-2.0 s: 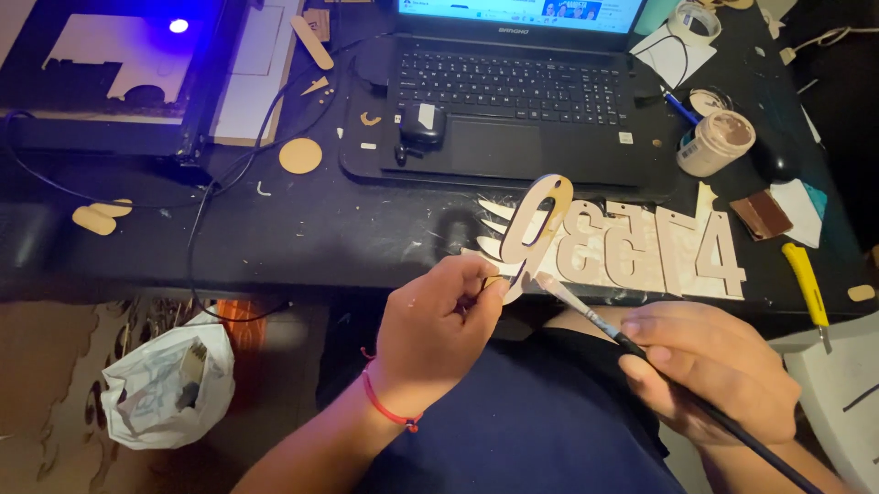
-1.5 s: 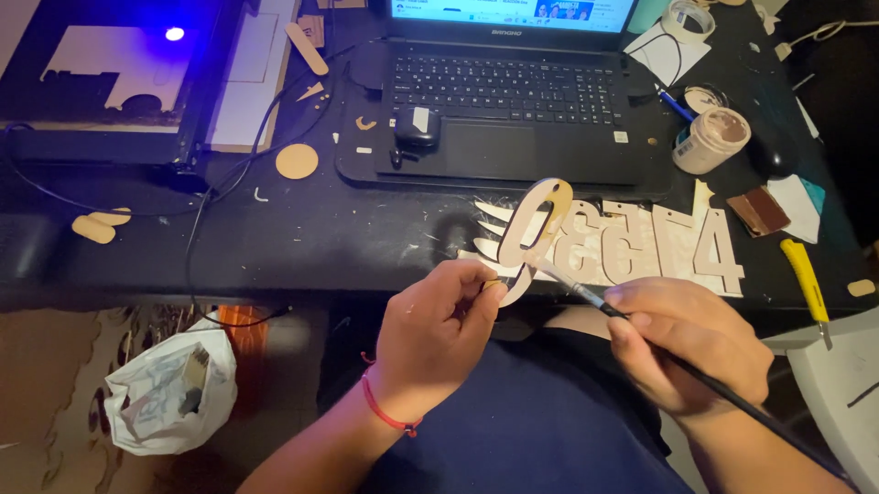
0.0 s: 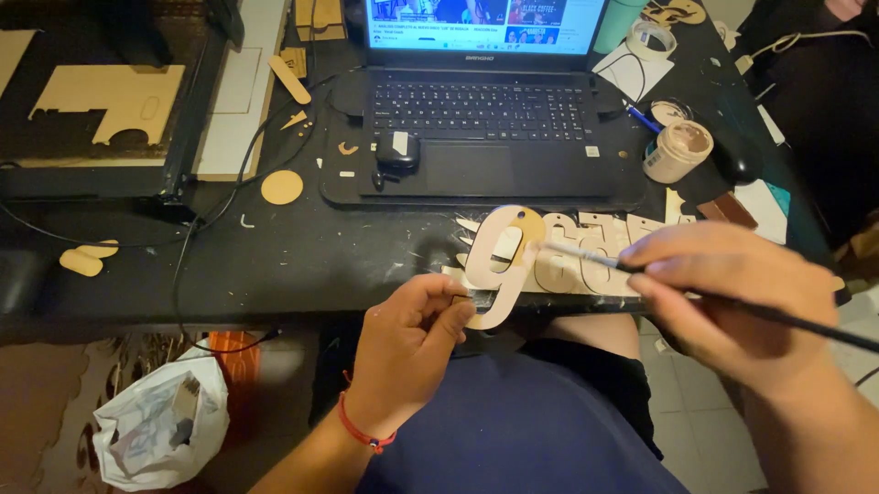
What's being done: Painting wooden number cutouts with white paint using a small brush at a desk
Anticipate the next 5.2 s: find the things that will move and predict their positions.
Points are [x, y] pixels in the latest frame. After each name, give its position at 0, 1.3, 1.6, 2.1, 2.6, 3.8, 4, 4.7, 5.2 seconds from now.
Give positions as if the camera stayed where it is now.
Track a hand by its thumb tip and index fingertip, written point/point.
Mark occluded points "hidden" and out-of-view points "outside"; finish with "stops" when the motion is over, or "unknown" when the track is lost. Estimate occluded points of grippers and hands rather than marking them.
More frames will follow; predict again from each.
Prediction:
wooden number 9 cutout: [501, 266] [503, 276] [502, 276] [499, 274] [497, 269] [490, 266] [491, 266] [478, 251] [468, 250]
black-handled paintbrush: [707, 294] [715, 276] [717, 276] [707, 324] [698, 337] [670, 391] [687, 356] [663, 366] [596, 311]
right hand: [635, 286]/[650, 277] [668, 282]/[694, 266] [652, 276]/[679, 265] [637, 307]/[655, 298] [642, 315]/[662, 311] [604, 363]/[619, 355] [631, 337]/[643, 331] [637, 358]/[644, 346] [537, 320]/[583, 301]

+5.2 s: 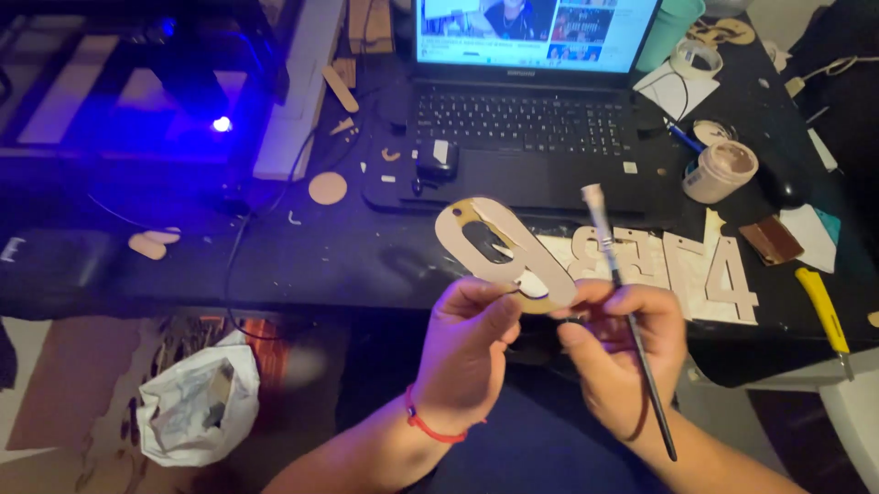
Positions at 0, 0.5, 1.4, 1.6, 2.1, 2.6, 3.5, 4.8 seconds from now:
wooden number 9 cutout: [505, 255] [515, 281] [455, 321] [446, 319] [431, 323] [429, 337] [427, 341] [438, 345]
black-handled paintbrush: [632, 322] [640, 306] [659, 253] [712, 307] [668, 321] [671, 323] [666, 340] [676, 375]
left hand: [512, 307]/[495, 302] [472, 337]/[461, 237] [430, 381]/[417, 275] [422, 380]/[404, 273] [407, 374]/[385, 279] [404, 392]/[389, 290] [398, 396]/[388, 295] [434, 405]/[393, 313]
right hand: [571, 328]/[618, 312] [580, 321]/[614, 296] [678, 272]/[647, 254] [744, 323]/[708, 298] [655, 316]/[641, 310] [666, 321]/[651, 310] [668, 342]/[652, 327] [688, 382]/[672, 367]

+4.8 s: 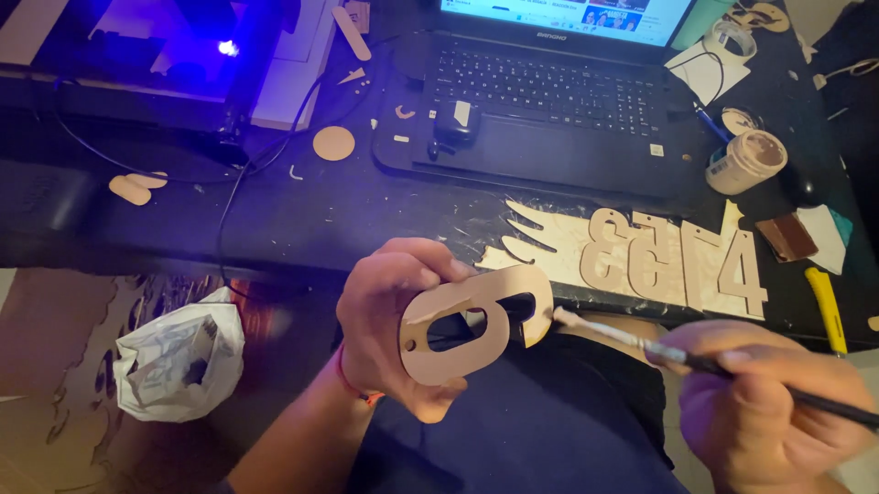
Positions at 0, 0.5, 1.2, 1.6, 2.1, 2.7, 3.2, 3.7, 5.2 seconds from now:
wooden number 9 cutout: [474, 322] [476, 322] [477, 324] [469, 322] [469, 323] [476, 326] [510, 311] [520, 304] [532, 316]
black-handled paintbrush: [721, 370] [715, 383] [714, 385] [715, 397] [710, 419] [753, 399] [763, 336] [711, 343] [721, 324]
left hand: [464, 386]/[425, 283] [465, 387]/[422, 285] [465, 387]/[426, 287] [458, 387]/[413, 282] [459, 390]/[408, 287] [476, 398]/[414, 302] [498, 354]/[462, 281] [521, 348]/[479, 272] [520, 361]/[489, 275]
right hand: [737, 380]/[715, 362] [715, 380]/[693, 367] [723, 390]/[697, 378] [708, 382]/[687, 372] [713, 409]/[687, 397] [807, 431]/[767, 397] [836, 365]/[801, 327] [691, 328]/[675, 315] [773, 327]/[753, 316]

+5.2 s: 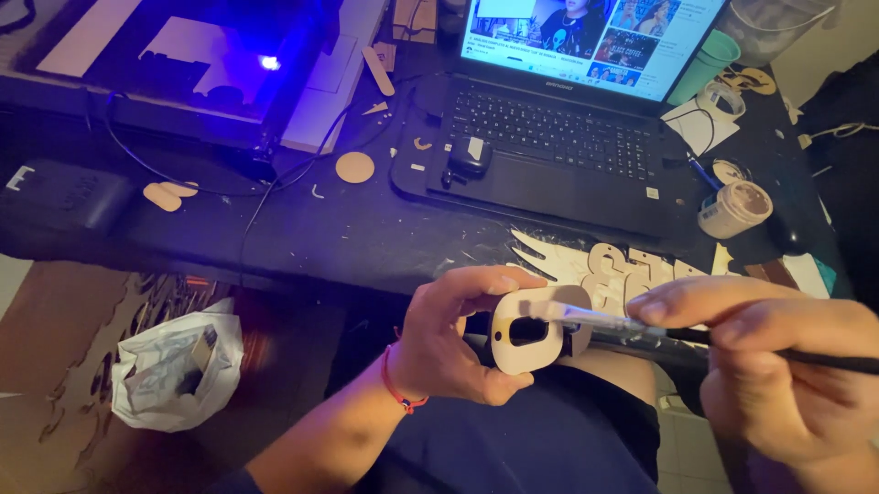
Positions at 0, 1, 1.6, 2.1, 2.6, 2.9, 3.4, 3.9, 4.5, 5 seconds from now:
wooden number 9 cutout: [540, 328] [538, 327] [538, 328] [538, 331] [539, 333] [540, 334] [543, 346] [545, 353] stops
black-handled paintbrush: [707, 339] [685, 371] [682, 387] [687, 384] [688, 378] [684, 386] [687, 395] [682, 379] [686, 400] [697, 367]
left hand: [526, 370]/[503, 287] [531, 369]/[506, 284] [527, 366]/[511, 282] [525, 369]/[509, 283] [528, 372]/[511, 286] [528, 374]/[515, 287] [528, 387]/[521, 292] [530, 393]/[528, 300] stops
right hand: [751, 341]/[735, 332] [691, 372]/[687, 354] [720, 382]/[713, 368] [734, 386]/[718, 372] [742, 381]/[725, 367] [749, 390]/[727, 377] [764, 399]/[737, 395] [704, 386]/[701, 365] [743, 405]/[726, 393] [764, 376]/[745, 365]

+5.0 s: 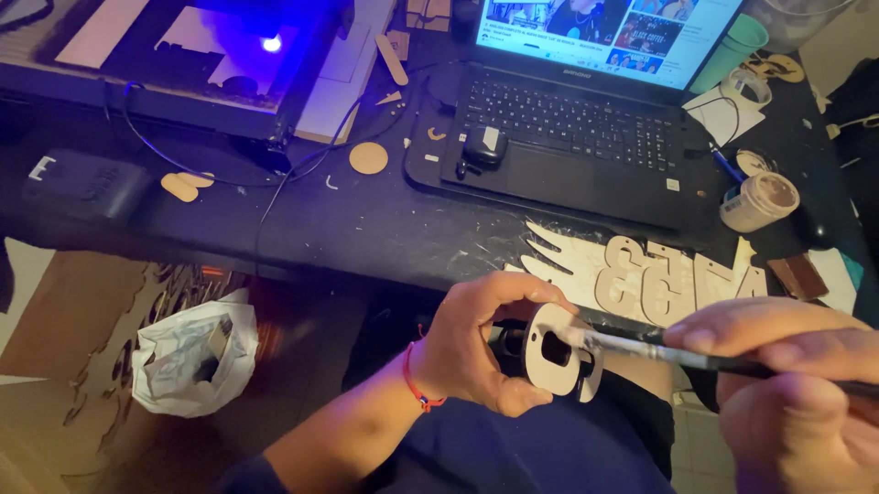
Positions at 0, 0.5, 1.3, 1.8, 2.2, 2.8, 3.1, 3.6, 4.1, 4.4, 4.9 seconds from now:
wooden number 9 cutout: [562, 351] [513, 344] [519, 382] [516, 388] [520, 396] [487, 340] [438, 253] [518, 265] [517, 256] [524, 260] [533, 263]
black-handled paintbrush: [728, 365] [798, 378] [705, 370] [702, 375] [709, 393] [749, 434] [735, 412] [684, 379] [739, 400] [747, 391] [716, 340]
left hand: [548, 387]/[552, 296] [485, 319]/[542, 308] [492, 337]/[555, 323] [491, 341]/[543, 312] [494, 349]/[550, 321] [491, 335]/[495, 271] [420, 251]/[398, 217] [458, 211]/[458, 194] [480, 282]/[503, 211] [497, 287]/[511, 214] [497, 298]/[517, 222]
right hand: [802, 377]/[779, 364] [834, 387]/[805, 350] [700, 366]/[706, 361] [690, 365]/[699, 365] [719, 380]/[728, 388] [748, 402]/[751, 418] [717, 381]/[719, 421] [706, 364]/[701, 370] [750, 380]/[758, 401] [737, 372]/[748, 390] [767, 340]/[748, 333]

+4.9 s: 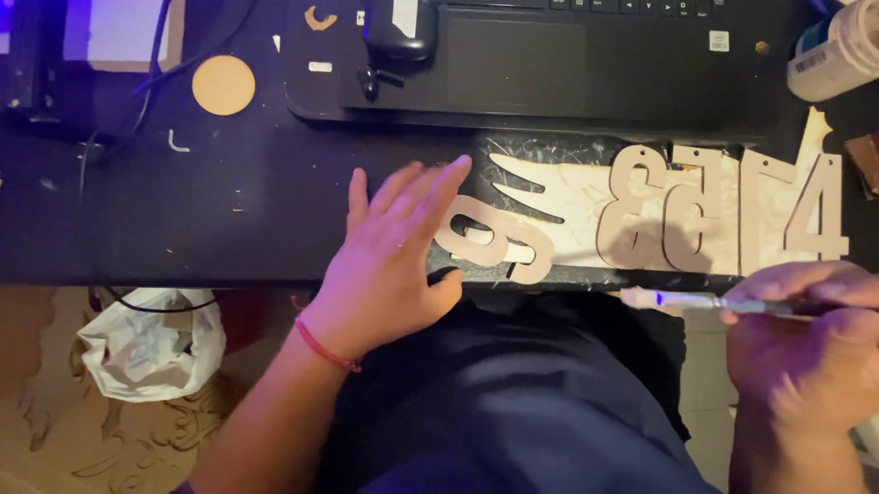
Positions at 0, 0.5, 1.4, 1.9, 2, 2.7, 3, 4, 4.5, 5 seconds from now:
black-handled paintbrush: [769, 306] [704, 222] [596, 226] [601, 225] [622, 225] [684, 202] [679, 199] [689, 208] [691, 213] [722, 238]
left hand: [455, 276]/[464, 167] [469, 292]/[473, 181] stops
right hand: [857, 314]/[821, 293] [687, 219]/[712, 213] [530, 220]/[550, 218] [524, 219]/[544, 227] [547, 215]/[566, 221] [619, 187]/[630, 194] [588, 198]/[602, 200] [589, 210]/[611, 208] [592, 212]/[603, 210] [641, 224]/[649, 234]

